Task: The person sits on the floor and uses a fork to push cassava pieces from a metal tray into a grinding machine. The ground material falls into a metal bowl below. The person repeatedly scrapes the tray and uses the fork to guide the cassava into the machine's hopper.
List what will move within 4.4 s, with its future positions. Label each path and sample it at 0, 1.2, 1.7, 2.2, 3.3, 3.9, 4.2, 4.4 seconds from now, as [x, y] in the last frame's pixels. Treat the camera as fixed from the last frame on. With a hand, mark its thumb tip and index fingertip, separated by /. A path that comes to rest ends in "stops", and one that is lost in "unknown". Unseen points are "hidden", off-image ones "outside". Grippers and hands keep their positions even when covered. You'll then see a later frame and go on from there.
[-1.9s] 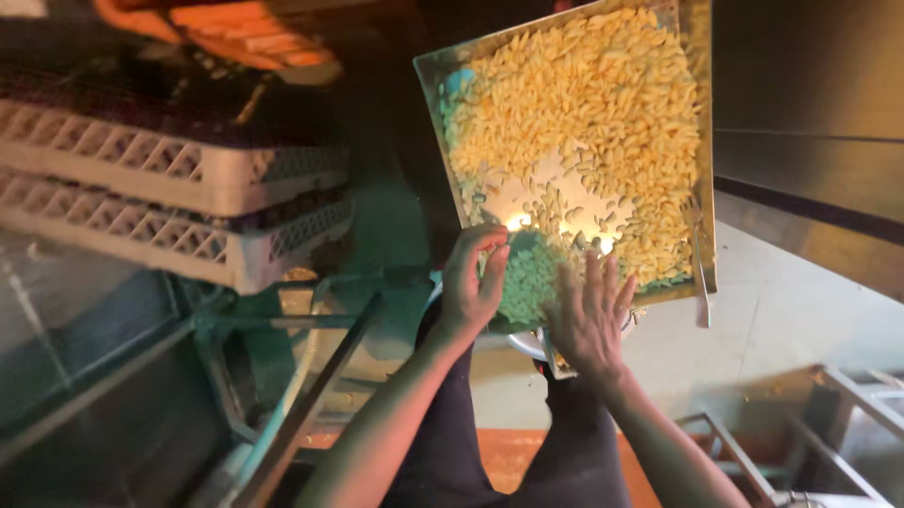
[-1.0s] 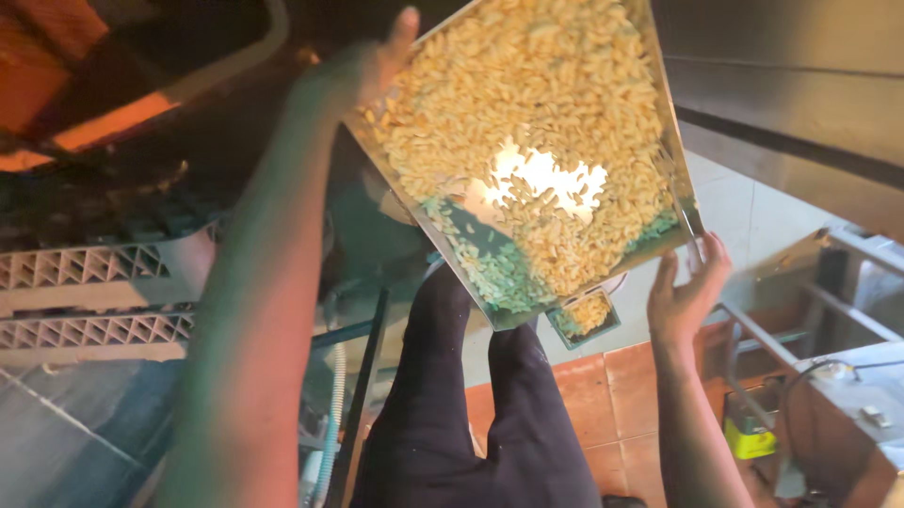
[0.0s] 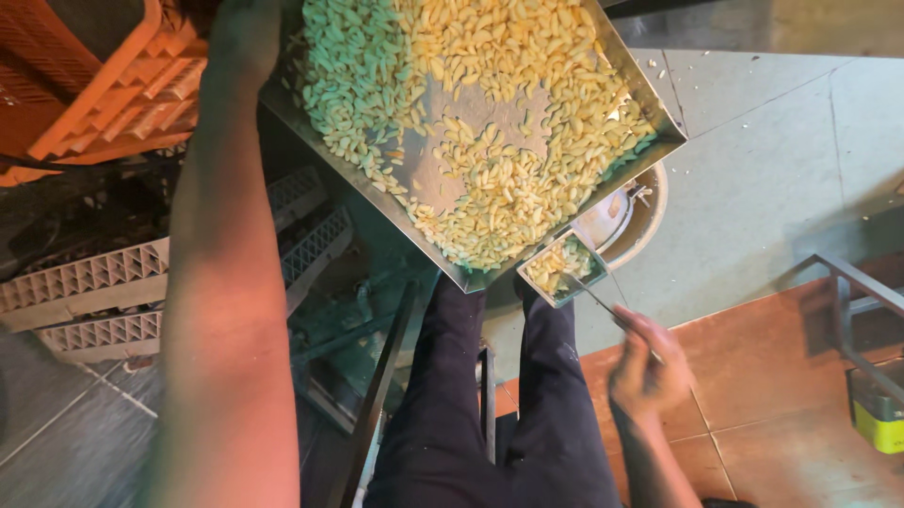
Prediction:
metal fork: [600, 303] [585, 300] [569, 289] [595, 156] [549, 149] stops
handful of pale yellow cassava pieces: hidden hidden hidden hidden hidden [472, 188] [526, 230] [553, 294]
right hand: [635, 321]/[633, 313] [588, 298]/[591, 287] [579, 294]/[574, 276] [675, 191]/[689, 181] [442, 112]/[447, 77] [509, 178]/[498, 146] [568, 217]/[541, 200] [595, 280]/[569, 271]

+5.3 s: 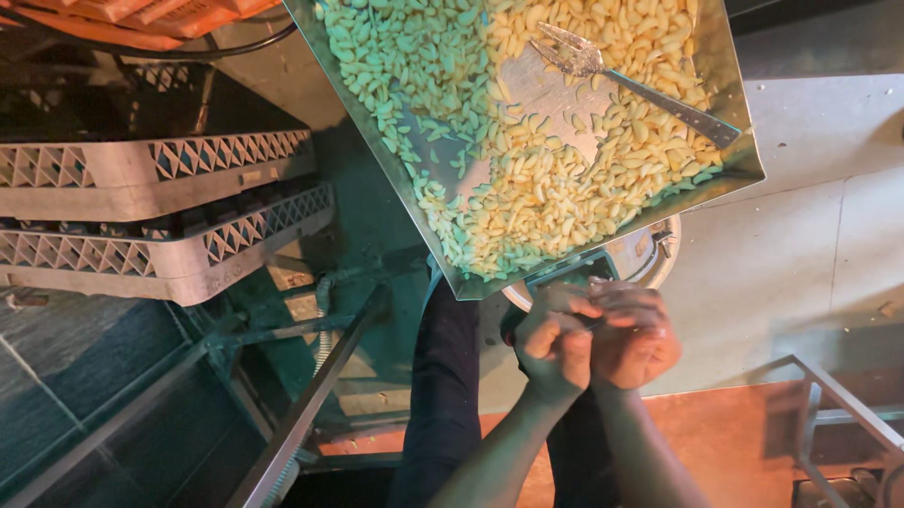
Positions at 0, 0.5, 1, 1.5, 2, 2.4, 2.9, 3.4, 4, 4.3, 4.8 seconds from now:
metal fork: [636, 87] [636, 87] [636, 87] [636, 87] [636, 87] [636, 87] [693, 51] [836, 314] [716, 323] [652, 290] [625, 294]
handful of pale yellow cassava pieces: [596, 327] hidden hidden hidden hidden [623, 304] [623, 304] [623, 304] [623, 304] hidden hidden
left hand: [581, 332]/[578, 331] [598, 327]/[594, 307] outside outside outside outside outside outside outside outside outside
right hand: [656, 337]/[615, 318] [646, 307]/[658, 295] [583, 297]/[654, 267] [594, 284]/[659, 257] [592, 280]/[658, 256] [658, 277]/[734, 248] [731, 146]/[747, 126] [833, 397]/[855, 394] [684, 347]/[692, 340] [640, 323]/[634, 303] [631, 329]/[617, 294]

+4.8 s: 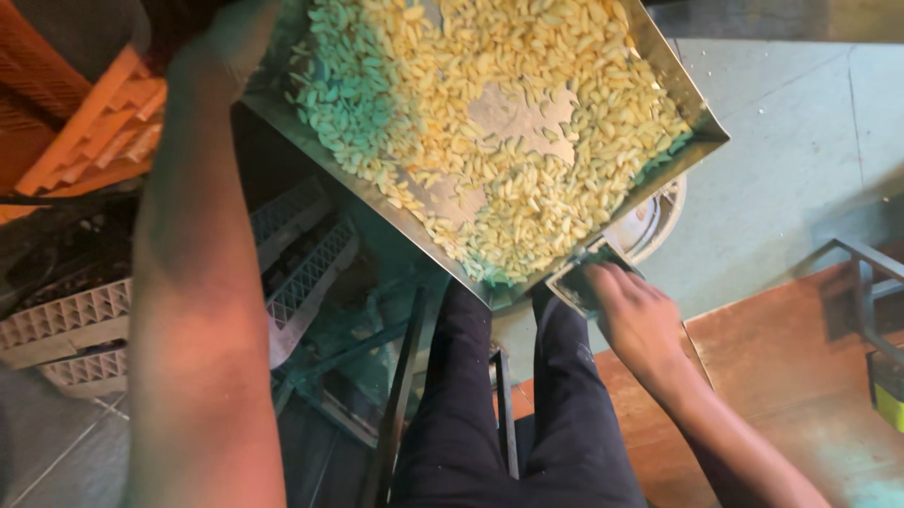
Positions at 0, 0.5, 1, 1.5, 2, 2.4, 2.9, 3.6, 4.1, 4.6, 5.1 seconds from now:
metal fork: [585, 283] [567, 290] [601, 283] [656, 286] [648, 289] [636, 290] [642, 292] [605, 293] [579, 293] [639, 290] [647, 300]
left hand: [277, 5]/[252, 3] outside outside outside [240, 12]/outside outside outside outside outside outside outside
right hand: [611, 305]/[592, 275] [588, 338]/[564, 314] [618, 322]/[602, 299] [671, 304]/[692, 304] [677, 302]/[681, 298] [671, 313]/[679, 310] [650, 302]/[653, 292] [613, 288]/[605, 273] [586, 327]/[583, 316] [635, 325]/[632, 317] [678, 322]/[683, 316]

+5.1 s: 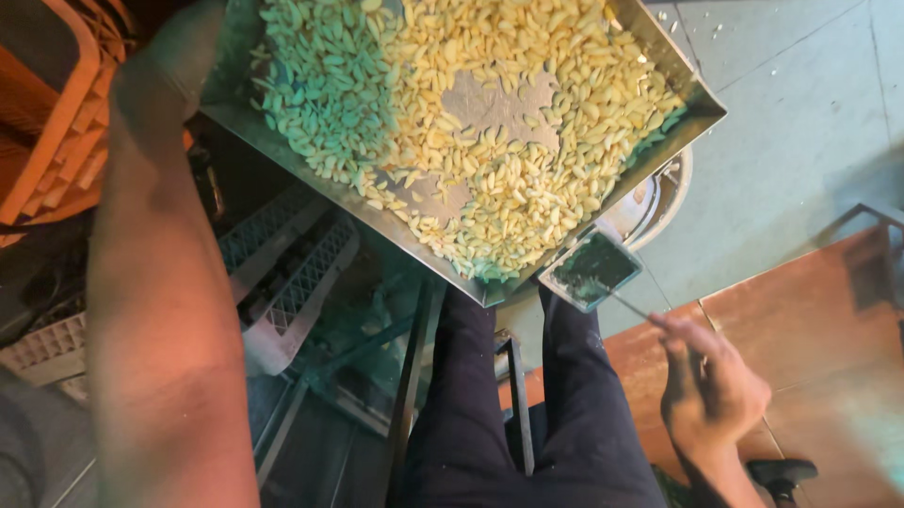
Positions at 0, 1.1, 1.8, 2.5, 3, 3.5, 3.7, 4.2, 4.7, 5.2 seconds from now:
metal fork: [636, 310] hidden hidden [618, 312] [620, 292] [608, 285] [617, 298] [645, 293] [643, 291] [647, 323]
left hand: [210, 30]/[216, 3] [205, 8]/[227, 27] [216, 46]/[216, 27] [213, 64]/[213, 45] unknown
right hand: [673, 332]/[678, 326] [611, 308]/[601, 288] [580, 339]/[568, 312] [638, 350]/[634, 343] [648, 301]/[638, 279] [631, 293]/[627, 286] [630, 290]/[626, 280] [680, 309]/[695, 307] [680, 306]/[683, 303] [670, 322]/[671, 318]

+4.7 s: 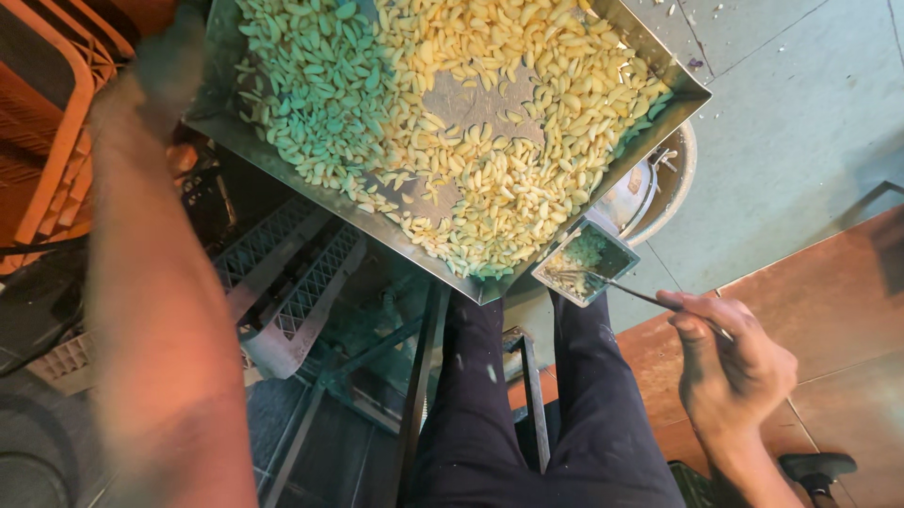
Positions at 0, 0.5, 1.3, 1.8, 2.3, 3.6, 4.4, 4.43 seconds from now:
metal fork: [638, 295] [637, 328] [593, 301] [607, 297] [621, 293] [591, 309] [610, 298] [601, 286]
left hand: [189, 76]/[187, 55] [191, 68]/[191, 48] [193, 65]/[196, 45] [198, 66]/[200, 44] [206, 65]/[209, 41] [169, 36]/[193, 51] [131, 17]/[177, 43] [132, 16]/[177, 42]
right hand: [677, 311]/[680, 308] [662, 327]/[661, 323] [592, 323]/[585, 321] [592, 305]/[582, 291] [619, 288]/[617, 273] [645, 363]/[638, 336] [641, 326]/[638, 309] [640, 325]/[638, 309]

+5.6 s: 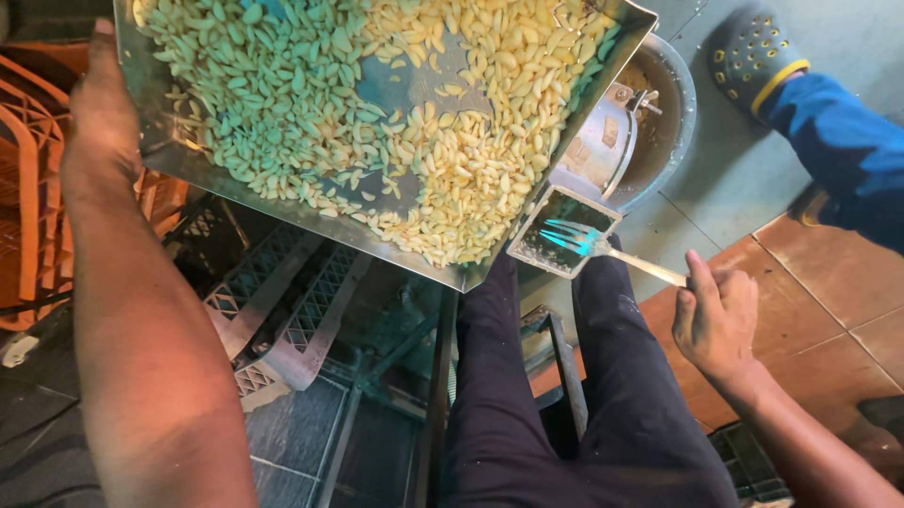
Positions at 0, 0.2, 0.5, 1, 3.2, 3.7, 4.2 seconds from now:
metal fork: [629, 260] [663, 286] [692, 287] [606, 290] [639, 296] [628, 292] [584, 274]
left hand: [93, 24]/[142, 47] [102, 18]/[142, 47] [105, 16]/[159, 38] [128, 28]/[166, 43] [179, 93]/[184, 74] unknown
right hand: [677, 287]/[687, 254] [707, 317]/[717, 289] [726, 342]/[720, 324] [629, 314]/[639, 303] [709, 322]/[709, 312] [646, 298]/[639, 294] [603, 313]/[594, 308]

